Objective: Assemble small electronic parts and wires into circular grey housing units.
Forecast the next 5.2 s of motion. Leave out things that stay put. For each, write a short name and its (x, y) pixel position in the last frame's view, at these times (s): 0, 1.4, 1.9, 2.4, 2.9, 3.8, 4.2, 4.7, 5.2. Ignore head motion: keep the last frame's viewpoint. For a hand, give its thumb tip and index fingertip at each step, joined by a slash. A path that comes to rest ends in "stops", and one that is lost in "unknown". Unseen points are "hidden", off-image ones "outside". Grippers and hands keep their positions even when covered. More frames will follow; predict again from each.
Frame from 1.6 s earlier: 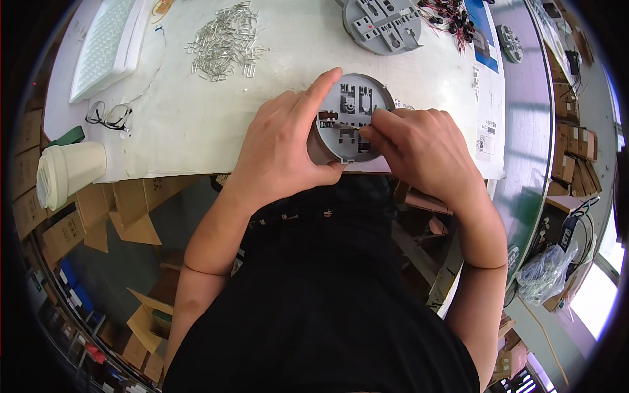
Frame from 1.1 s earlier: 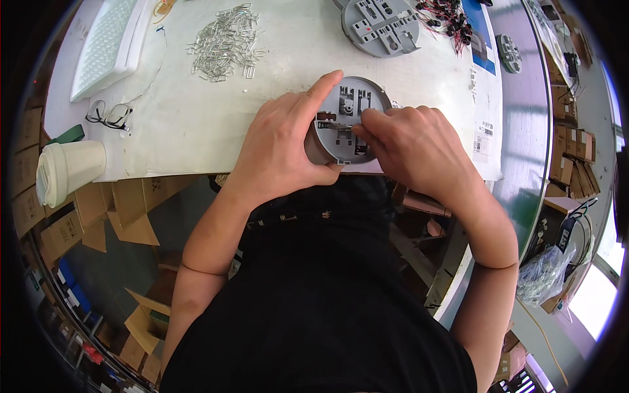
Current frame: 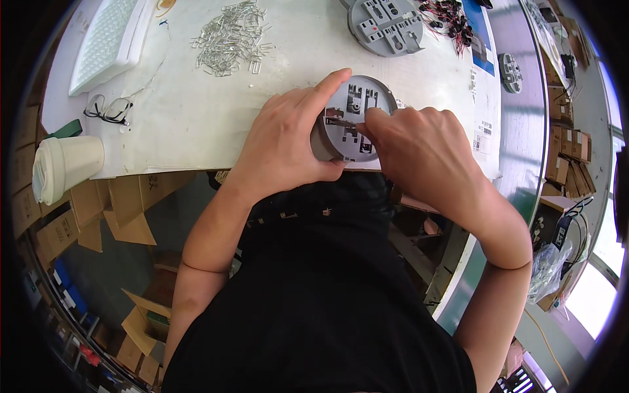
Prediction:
round grey plastic housing: (358, 118) (541, 164) stops
round grey plastic housing: (509, 74) (513, 92) (361, 117) (354, 113) (355, 113) (357, 111) (359, 114) (358, 115) (353, 114)
metal tweezers: (350, 125) hidden (329, 22) (288, 10) (397, 54) (377, 127) (369, 133) (366, 133) (447, 21)
small green terminal block: hidden (320, 115) (326, 102) (331, 90) (337, 79) (325, 91) (359, 80) stops
left hand: (335, 161)/(350, 73) (319, 119)/(321, 98) (351, 154)/(364, 90) (343, 150)/(355, 88) (343, 149)/(351, 88) (342, 124)/(338, 72) (354, 92)/(353, 79) (359, 95)/(361, 78) (361, 96)/(364, 74)
right hand: (374, 130)/(391, 139) (509, 103)/(512, 101) (329, 50)/(325, 38) (295, 40)/(291, 28) (379, 79)/(384, 87) (372, 124)/(381, 83) (364, 121)/(381, 86) (363, 122)/(378, 91) (449, 34)/(449, 27)

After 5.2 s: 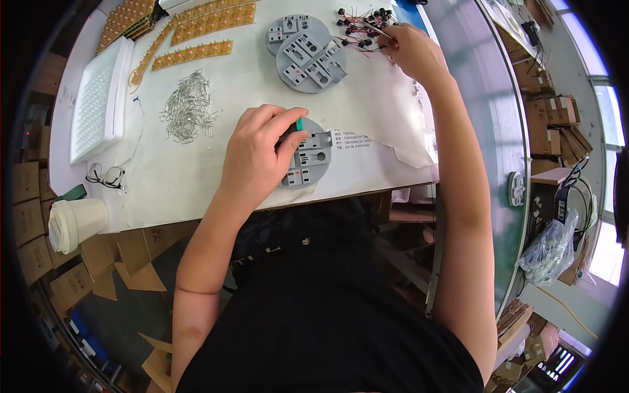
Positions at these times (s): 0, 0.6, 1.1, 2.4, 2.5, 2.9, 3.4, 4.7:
round grey plastic housing: (300, 153) (294, 155) (294, 155) (293, 156) (296, 159) (301, 154) (295, 156) (285, 160)
metal tweezers: (380, 32) (392, 115) (366, 138) (342, 127) (324, 139) (309, 158) stops
small green terminal block: (299, 124) (302, 124) (305, 123) (324, 163) (327, 166) hidden hidden hidden
small black component with red wires: hidden (350, 133) (334, 146) hidden hidden hidden hidden hidden
left hand: (302, 135)/(301, 115) (322, 155)/(318, 114) (301, 159)/(298, 156) (302, 185)/(272, 122) (299, 193)/(276, 124) (311, 194)/(292, 123) (312, 194)/(292, 125) (307, 192)/(293, 125)
right hand: (385, 46)/(385, 38) (348, 141)/(349, 120) (335, 156)/(335, 138) (355, 130)/(355, 132) (339, 140)/(348, 142) (325, 159)/(348, 163) (325, 159)/(348, 166) (329, 163)/(345, 159)

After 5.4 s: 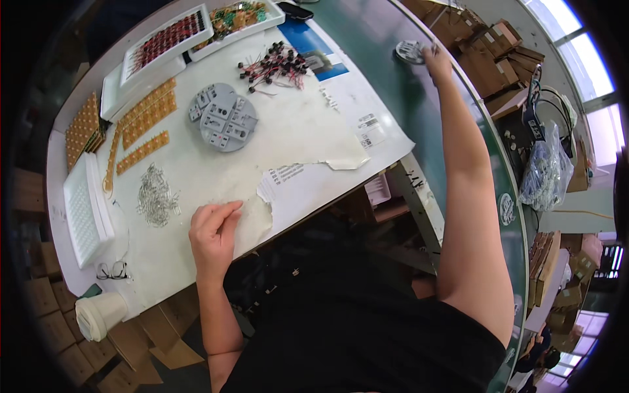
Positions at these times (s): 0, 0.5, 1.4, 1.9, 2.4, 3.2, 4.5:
round grey plastic housing: (411, 52) (395, 146) stops
round grey plastic housing: hidden outside (271, 14) (245, 206) (246, 208) (243, 207) (237, 206)
metal tweezers: (433, 47) (420, 90) (331, 101) (243, 124) (170, 211) (268, 133) (245, 146)
small green terminal block: hidden (217, 206) (208, 217) (230, 193) (225, 191) (224, 192) (213, 191)
left hand: (231, 215)/(232, 204) (229, 218)/(228, 207) (231, 228)/(218, 211) (266, 232)/(233, 188) (266, 232)/(234, 190) (259, 233)/(234, 191) (257, 229)/(222, 189)
right hand: (417, 50)/(424, 52) (409, 88)/(412, 96) (304, 20)/(306, 22) (236, 137)/(224, 132) (183, 200)/(179, 200) (271, 153)/(267, 148) (247, 170)/(257, 166)

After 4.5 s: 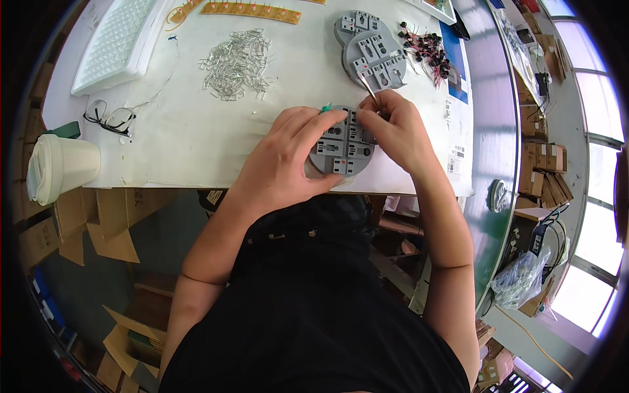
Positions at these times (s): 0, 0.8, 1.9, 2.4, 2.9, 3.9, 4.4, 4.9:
round grey plastic housing: (342, 141) (339, 140) (341, 143) (352, 152) (352, 152) (345, 147) (354, 145) (342, 137)
metal tweezers: (371, 93) (362, 145) (429, 73) (466, 101) (440, 148) (359, 163) (363, 155) (367, 145)
small green terminal block: (326, 108) (324, 103) (345, 114) (361, 122) (361, 122) (361, 122) (363, 139) (365, 154)
small black component with red wires: hidden hidden hidden (443, 80) (384, 136) (370, 152) (365, 158) hidden
left hand: (334, 174)/(344, 115) (332, 168)/(341, 109) (341, 126)/(349, 110) (371, 131)/(371, 98) (377, 150)/(373, 136) (341, 165)/(345, 144) (343, 178)/(373, 106) (333, 178)/(330, 102)
right hand: (360, 114)/(364, 118) (359, 149)/(353, 114) (409, 75)/(410, 66) (441, 82)/(435, 69) (384, 144)/(389, 123) (370, 169)/(364, 155) (390, 187)/(390, 162) (380, 149)/(387, 151)

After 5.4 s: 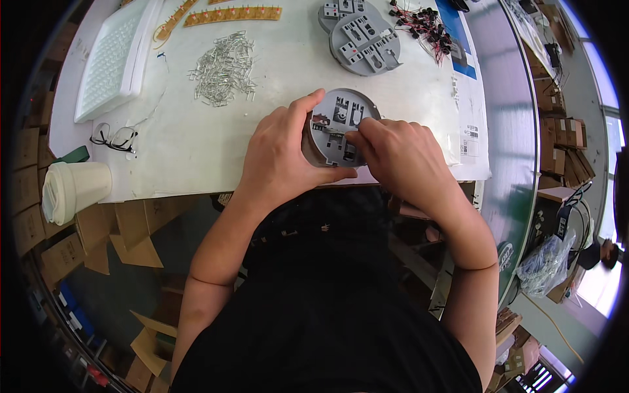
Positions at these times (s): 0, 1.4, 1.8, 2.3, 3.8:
round grey plastic housing: (344, 128) (343, 129) (340, 128) (344, 133) (522, 168)
metal tweezers: (339, 132) (337, 127) (332, 126) (348, 117) hidden
left hand: (348, 170)/(321, 94) (352, 168)/(322, 92) (354, 171)/(321, 94) (326, 170)/(315, 93) (307, 142)/(309, 132)
right hand: (354, 137)/(376, 145) (354, 133)/(371, 139) (354, 133)/(368, 136) (353, 140)/(371, 137) (485, 35)/(488, 36)

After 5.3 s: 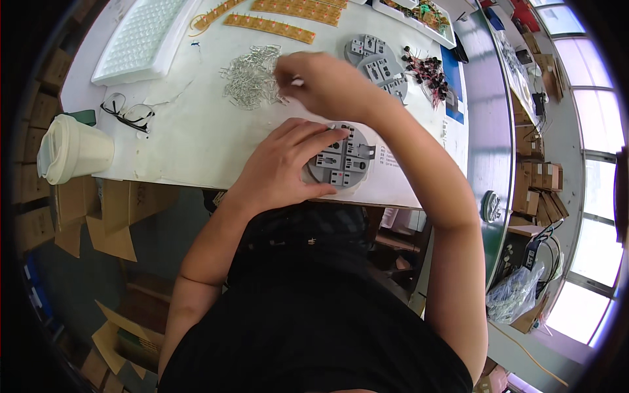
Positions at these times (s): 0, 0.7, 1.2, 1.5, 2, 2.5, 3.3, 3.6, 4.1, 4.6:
metal tweezers: (297, 83) (338, 74) (369, 105) (366, 103) (361, 111) (351, 174) (350, 184) (423, 69) (459, 131) (434, 159)
small green terminal block: hidden hidden hidden (333, 129) (331, 129) (335, 131) (343, 134) (345, 135) (357, 130) hidden
small black component with red wires: hidden hidden hidden hidden hidden hidden hidden hidden (440, 113) (390, 146)
right hand: (288, 98)/(289, 91) (340, 93)/(338, 87) (358, 128)/(367, 118) (357, 128)/(365, 119) (355, 133)/(364, 126) (354, 157)/(353, 142) (359, 153)/(366, 144) (417, 80)/(422, 75) (443, 113)/(435, 104) (387, 154)/(392, 137)

